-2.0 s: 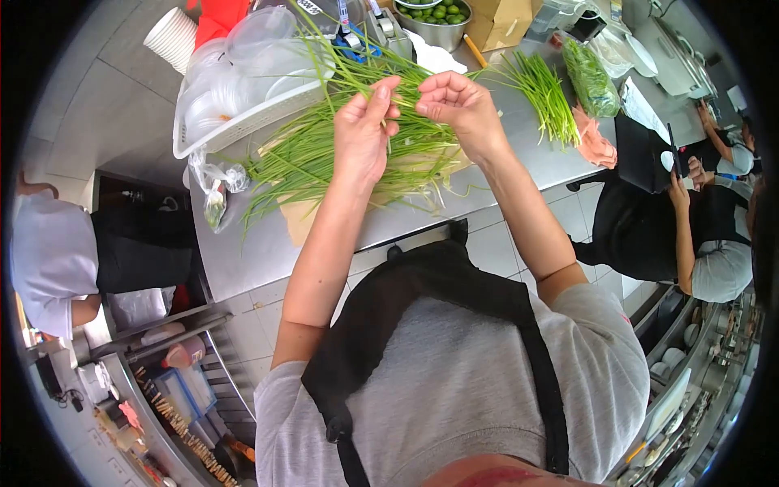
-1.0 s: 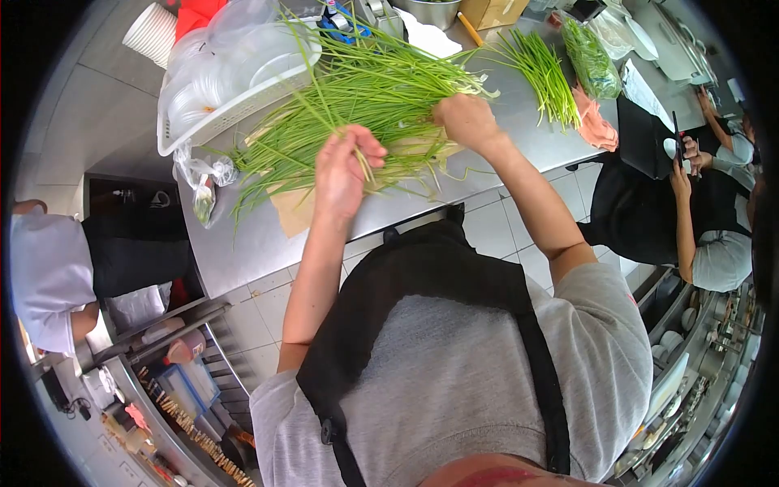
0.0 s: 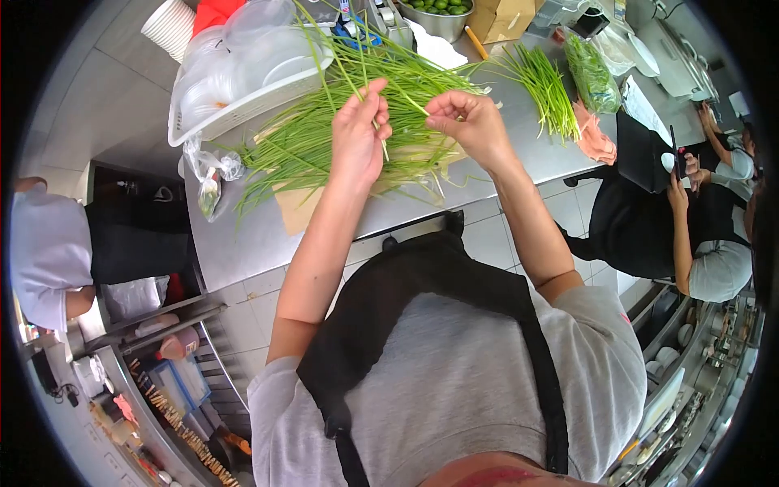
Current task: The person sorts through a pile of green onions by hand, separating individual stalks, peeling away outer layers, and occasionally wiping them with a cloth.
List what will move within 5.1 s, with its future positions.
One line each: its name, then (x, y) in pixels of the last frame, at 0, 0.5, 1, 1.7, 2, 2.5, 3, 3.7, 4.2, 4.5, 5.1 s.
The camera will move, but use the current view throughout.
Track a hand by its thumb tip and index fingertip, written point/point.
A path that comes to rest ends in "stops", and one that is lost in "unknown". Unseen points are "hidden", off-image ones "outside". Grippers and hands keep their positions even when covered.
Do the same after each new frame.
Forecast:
small bunch of green onions: (359, 100) (314, 66) (349, 116) (355, 114) (345, 122) (333, 131) (350, 136) (335, 142) (342, 142) (331, 140) (336, 129)
single green onion stalk: (392, 85) (409, 69) (369, 117) hidden hidden hidden hidden hidden hidden hidden hidden
single green onion stalk: hidden hidden hidden hidden hidden hidden hidden (401, 4) (392, 78) (410, 85) (354, 99)
left hand: (375, 89)/(385, 80) (314, 39)/(322, 23) (359, 102)/(369, 96) (361, 105)/(373, 96) (337, 110)/(352, 110) (334, 123)/(352, 120) (351, 127)/(365, 126) (344, 140)/(357, 133) (345, 131)/(356, 126) (335, 130)/(348, 127) (353, 112)/(363, 110)
right hand: (429, 119)/(428, 110) (441, 113)/(441, 106) (416, 166)/(414, 157) (402, 144)/(402, 147) (446, 134)/(444, 132) (436, 128)/(421, 124) (418, 128)/(416, 128) outside (430, 127)/(428, 118) (472, 83)/(477, 69) (389, 128)/(389, 119)

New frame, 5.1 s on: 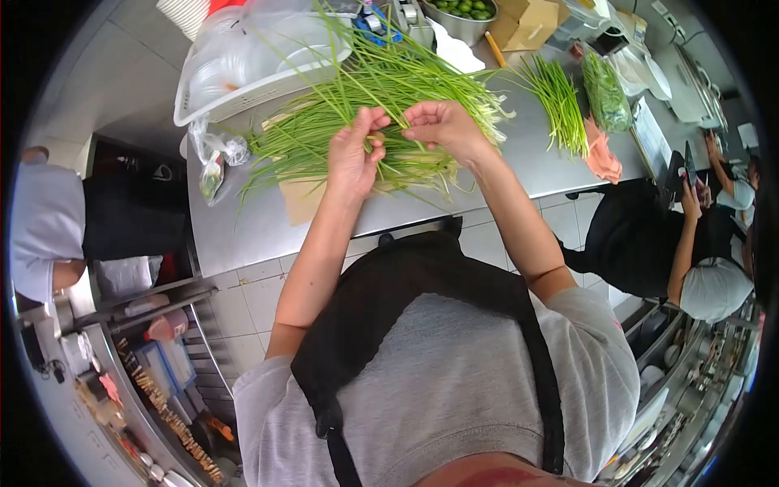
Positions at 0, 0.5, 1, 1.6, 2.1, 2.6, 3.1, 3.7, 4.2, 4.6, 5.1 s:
small bunch of green onions: (351, 124) (291, 114) (358, 123) (314, 131) (350, 134) (394, 125) (356, 130) (360, 138) (350, 142) (360, 135) (359, 122)
single green onion stalk: (371, 95) (346, 90) (373, 91) (342, 93) hidden hidden hidden hidden hidden hidden hidden
single green onion stalk: hidden hidden hidden hidden hidden hidden hidden hidden (547, 70) (415, 99) (384, 118)
left hand: (370, 108)/(379, 107) (315, 97)/(317, 87) (394, 122)/(391, 119) (336, 119)/(338, 117) (360, 131)/(374, 133) (409, 122)/(420, 130) (368, 125)/(379, 129) (375, 134)/(385, 140) (360, 134)/(372, 135) (376, 126)/(383, 122) (382, 108)/(389, 105)
right hand: (405, 128)/(405, 119) (410, 125)/(407, 113) (401, 124)/(404, 123) (431, 132)/(433, 131) (389, 165)/(395, 163) (460, 128)/(451, 126) (443, 132)/(433, 130) (441, 128)/(434, 125) (599, 45)/(600, 47) (453, 113)/(456, 114) (423, 137)/(424, 132)

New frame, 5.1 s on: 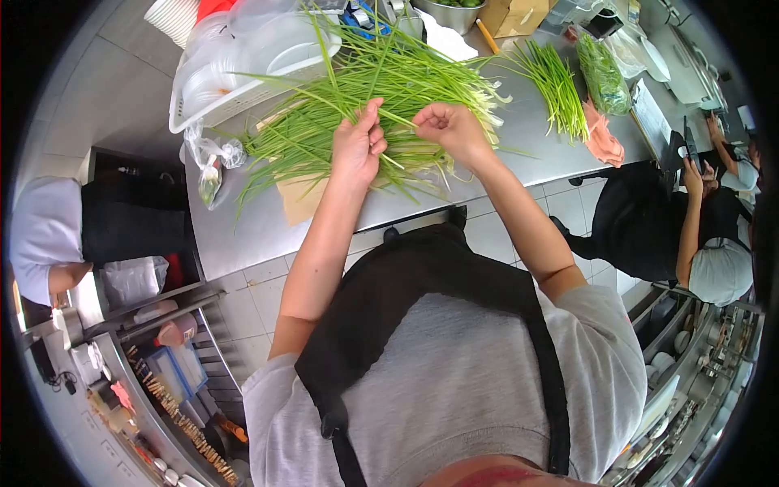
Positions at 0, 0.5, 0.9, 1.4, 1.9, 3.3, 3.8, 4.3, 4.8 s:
small bunch of green onions: (351, 117) (322, 108) (352, 108) (292, 88) (282, 110) (319, 121) (331, 128) (347, 102) (307, 108)
single green onion stalk: (375, 111) (382, 74) (370, 85) hidden hidden hidden hidden hidden hidden
left hand: (372, 100)/(379, 98) (338, 90)/(337, 79) (386, 94)/(381, 90) (313, 74)/(290, 48) (303, 97)/(305, 95) (341, 114)/(345, 111) (350, 120)/(350, 119) (370, 90)/(367, 91) (316, 95)/(322, 93)
right hand: (416, 127)/(417, 122) (416, 113)/(413, 112) (408, 122)/(405, 118) (507, 141)/(502, 138) (466, 139)/(461, 140) (449, 136)/(443, 129) (487, 51)/(484, 41) (401, 118)/(403, 112) (428, 106)/(427, 99)

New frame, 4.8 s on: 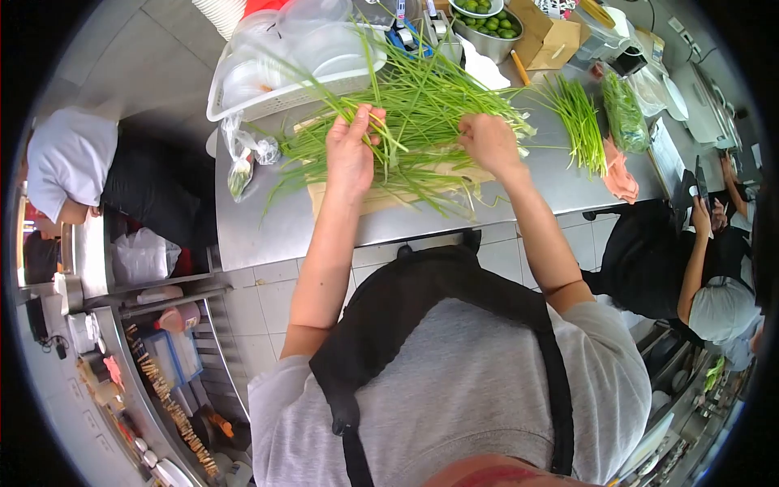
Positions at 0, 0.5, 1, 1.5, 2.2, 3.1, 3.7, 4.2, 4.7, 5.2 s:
small bunch of green onions: (349, 117) (379, 125) (376, 109) (402, 109) (445, 119) (594, 126) hidden hidden hidden hidden
left hand: (363, 106)/(369, 105) (394, 125)/(404, 124) (374, 97)/(385, 90) (426, 116)/(439, 115) (386, 73)/(407, 73) (423, 94)/(416, 99) (419, 121)/(412, 126) (400, 136)/(394, 136) (379, 154)/(373, 119) (404, 124)/(471, 120)
right hand: (463, 130)/(462, 123) (445, 79)/(444, 72) (476, 102)/(437, 108) (423, 110)/(409, 107) (500, 155)/(502, 161) (616, 113)/(617, 117) (584, 136)/(600, 119) (592, 138)/(604, 129) (552, 150)/(556, 151) (449, 193)/(473, 135)

